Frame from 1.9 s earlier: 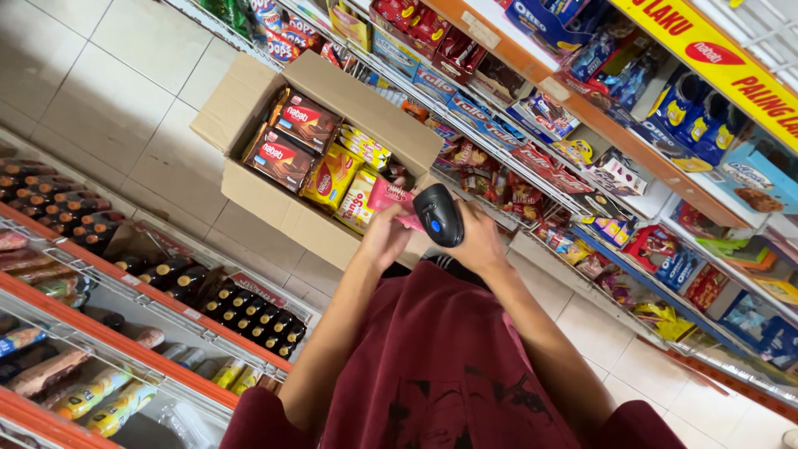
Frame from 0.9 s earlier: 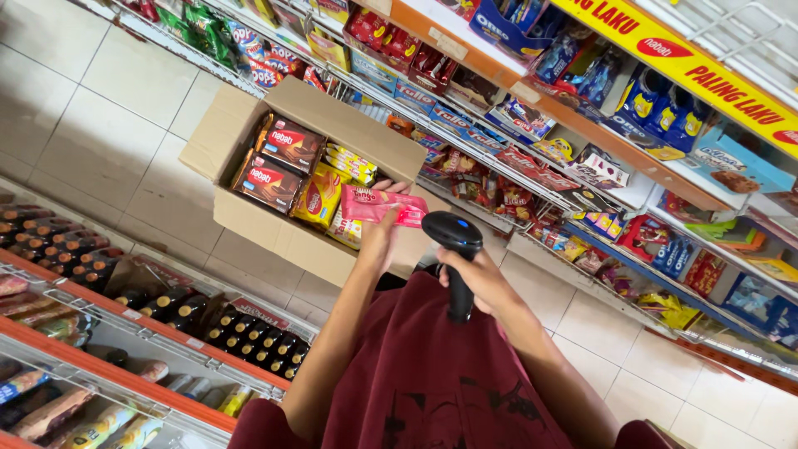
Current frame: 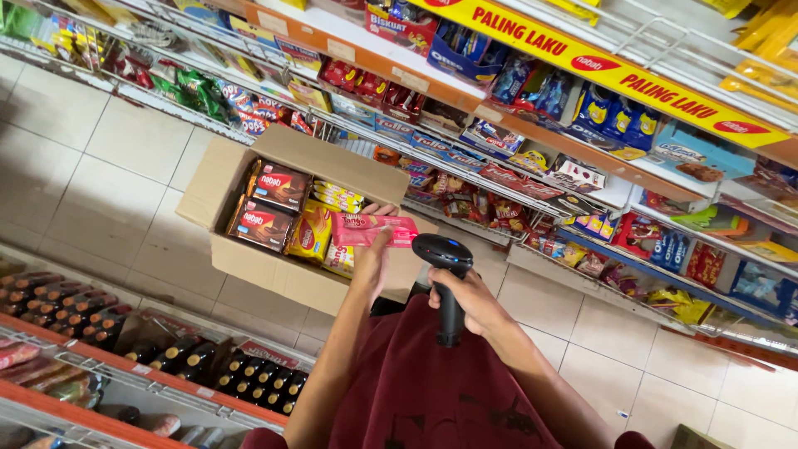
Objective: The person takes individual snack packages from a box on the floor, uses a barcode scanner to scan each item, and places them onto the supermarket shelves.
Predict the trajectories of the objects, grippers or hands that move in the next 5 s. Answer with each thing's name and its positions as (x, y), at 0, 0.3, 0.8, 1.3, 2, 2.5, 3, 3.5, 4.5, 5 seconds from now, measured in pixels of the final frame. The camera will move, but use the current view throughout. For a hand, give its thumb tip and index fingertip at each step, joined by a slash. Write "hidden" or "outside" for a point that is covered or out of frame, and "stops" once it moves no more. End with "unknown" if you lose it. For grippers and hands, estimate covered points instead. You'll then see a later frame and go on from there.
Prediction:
black barcode scanner: (444, 258) (445, 258) (448, 258) (456, 223) (457, 252) (446, 263) (451, 219) (460, 224) (474, 244) (570, 269)
pink Tango wafer pack: (374, 231) (375, 229) (376, 228) (386, 228) (382, 222) (377, 222) (378, 226) (376, 226) (425, 245) (486, 259)
left hand: (390, 229)/(376, 205) (392, 230)/(380, 203) (392, 227)/(383, 201) (406, 231)/(397, 201) (410, 222)/(396, 202) (404, 219)/(389, 202) (407, 222)/(395, 202) (400, 220)/(386, 203) (432, 251)/(425, 222) (484, 278)/(489, 248)
right hand: (431, 272)/(432, 276) (432, 273)/(432, 276) (435, 272)/(434, 275) (434, 247)/(453, 242) (443, 266)/(444, 257) (431, 282)/(430, 280) (416, 239)/(432, 227) (443, 240)/(446, 236) (450, 261)/(455, 248) (541, 272)/(547, 260)

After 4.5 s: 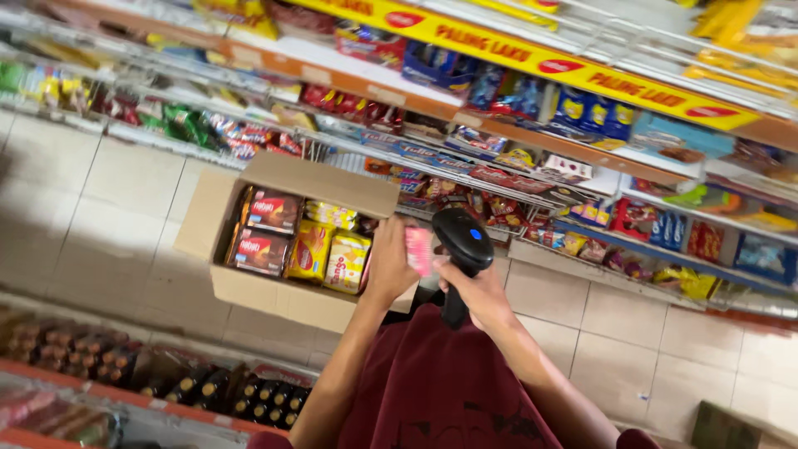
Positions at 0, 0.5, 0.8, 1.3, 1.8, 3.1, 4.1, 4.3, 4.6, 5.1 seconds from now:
black barcode scanner: (463, 246) (562, 258) (711, 297) outside outside (576, 269) (411, 249) (415, 249) (402, 236) (373, 231)
pink Tango wafer pack: (418, 249) (500, 258) (641, 257) outside outside outside stops
pink Tango wafer pack: hidden hidden hidden hidden hidden hidden hidden hidden (312, 232) (344, 251)
left hand: (423, 256)/(412, 229) (478, 277)/(480, 247) (616, 254)/(625, 240) outside outside (523, 272)/(498, 264) (358, 231)/(351, 227) (340, 233)/(337, 227) (303, 245)/(302, 243) (352, 308)/(343, 286)
right hand: (441, 266)/(444, 252) (533, 265)/(538, 252) (670, 293)/(675, 285) outside outside (564, 281)/(560, 273) (399, 267)/(401, 266) (405, 265)/(408, 265) (391, 254)/(395, 248) (359, 256)/(360, 247)

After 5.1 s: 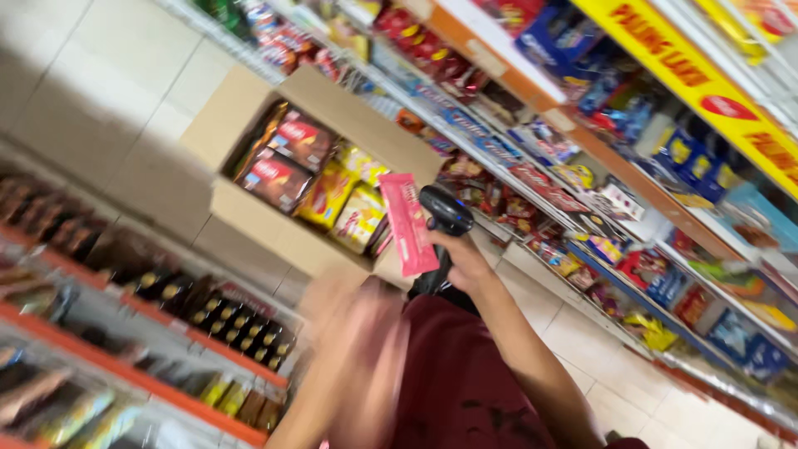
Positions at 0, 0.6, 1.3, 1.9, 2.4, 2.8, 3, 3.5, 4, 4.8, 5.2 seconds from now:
black barcode scanner: (445, 212) (459, 226) (491, 210) (486, 208) (480, 242) (469, 264) (480, 246) (551, 284) (793, 411) outside outside
pink Tango wafer pack: (408, 223) (435, 252) (448, 221) (452, 231) (438, 246) (432, 247) (428, 253) (500, 258) (791, 418) outside outside
left hand: (418, 293)/(421, 271) (429, 274)/(413, 213) (439, 240)/(418, 222) (444, 250)/(438, 186) (434, 229)/(439, 191) (429, 233)/(433, 195) (432, 227)/(434, 195) (478, 235)/(485, 234) (722, 372)/(736, 355) outside outside
right hand: (423, 234)/(424, 223) (450, 259)/(447, 238) (469, 223)/(471, 213) (459, 228)/(465, 221) (476, 259)/(484, 232) (472, 289)/(484, 253) (468, 280)/(482, 245) (530, 297)/(524, 284) (751, 412)/(758, 401) outside outside

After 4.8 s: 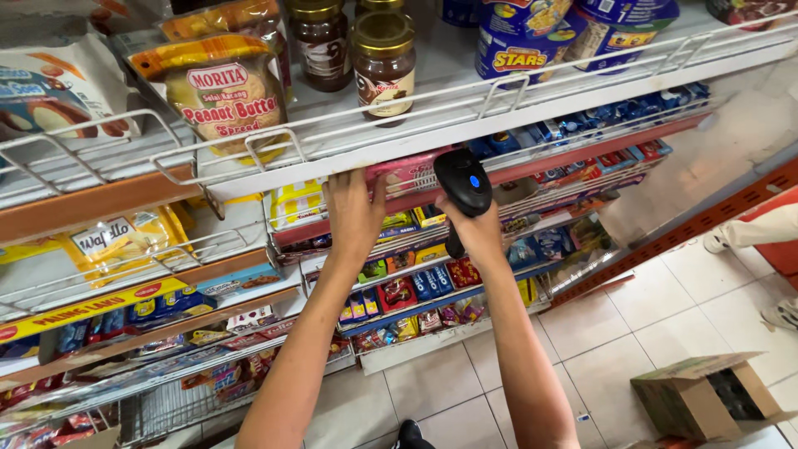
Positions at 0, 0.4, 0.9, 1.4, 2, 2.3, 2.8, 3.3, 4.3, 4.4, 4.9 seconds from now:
black barcode scanner: (463, 182) (444, 178) (451, 189) (460, 198) (456, 212) (342, 316) (227, 417) outside outside outside outside
pink Tango wafer pack: (405, 175) (395, 171) (415, 159) (417, 160) (397, 163) stops
left hand: (383, 177)/(367, 158) (383, 175)/(369, 151) (389, 170)/(377, 151) (390, 170)/(382, 150) (383, 206)/(384, 188) (303, 328)/(320, 313) outside (155, 448)/(163, 445) outside outside outside
right hand: (440, 201)/(443, 193) (422, 197)/(427, 181) (424, 196)/(434, 177) (431, 199)/(441, 187) (425, 221)/(436, 204) (336, 337)/(332, 322) (229, 444)/(227, 436) outside outside outside outside

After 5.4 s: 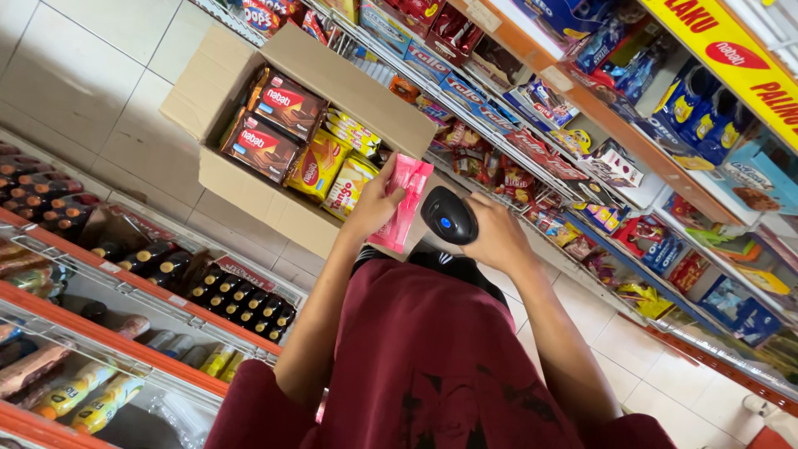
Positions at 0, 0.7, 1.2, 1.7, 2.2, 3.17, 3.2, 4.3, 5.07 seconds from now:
black barcode scanner: (449, 216) (486, 207) (628, 268) outside outside outside outside (511, 254) (453, 224)
pink Tango wafer pack: (400, 205) (431, 190) (582, 241) outside outside outside outside hidden hidden
left hand: (404, 192)/(396, 152) (420, 174)/(435, 167) (532, 220)/(537, 202) outside outside outside outside (430, 253)/(430, 240) (367, 206)/(362, 189)
right hand: (446, 242)/(456, 211) (471, 223)/(472, 210) (597, 265)/(602, 260) outside outside outside outside (497, 272)/(496, 270) (442, 242)/(441, 241)

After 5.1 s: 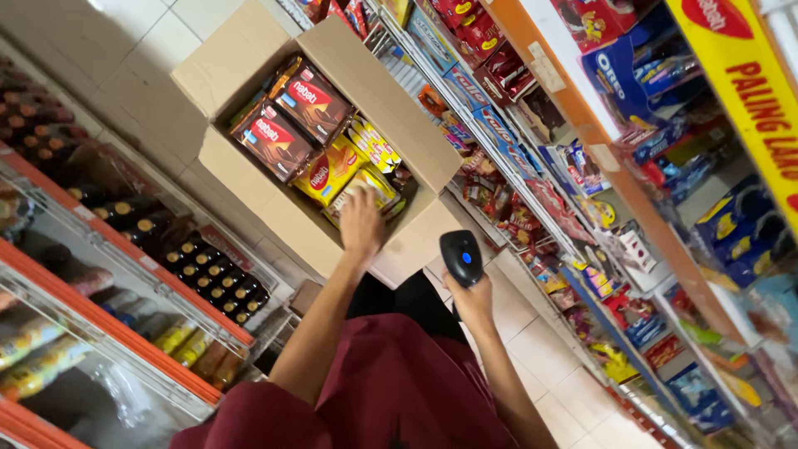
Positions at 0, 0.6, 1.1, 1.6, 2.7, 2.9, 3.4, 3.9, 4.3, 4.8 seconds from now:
black barcode scanner: (461, 258) (448, 255) (401, 263) (399, 274) (444, 306) (510, 305) (691, 427) outside outside outside
yellow Tango cheese wafer pack: (368, 196) (374, 199) (344, 203) (341, 225) (387, 244) (458, 319) outside outside outside outside
left hand: (374, 216)/(373, 197) (381, 224)/(357, 183) (329, 191)/(366, 187) (321, 206)/(373, 208) (351, 248)/(401, 229) (424, 331)/(466, 282) (619, 424)/(712, 399) outside outside outside
right hand: (446, 274)/(445, 273) (434, 270)/(439, 270) (395, 284)/(409, 267) (400, 293)/(410, 278) (415, 311)/(420, 305) (483, 303)/(489, 295) (657, 422)/(664, 401) outside/(776, 444) outside outside

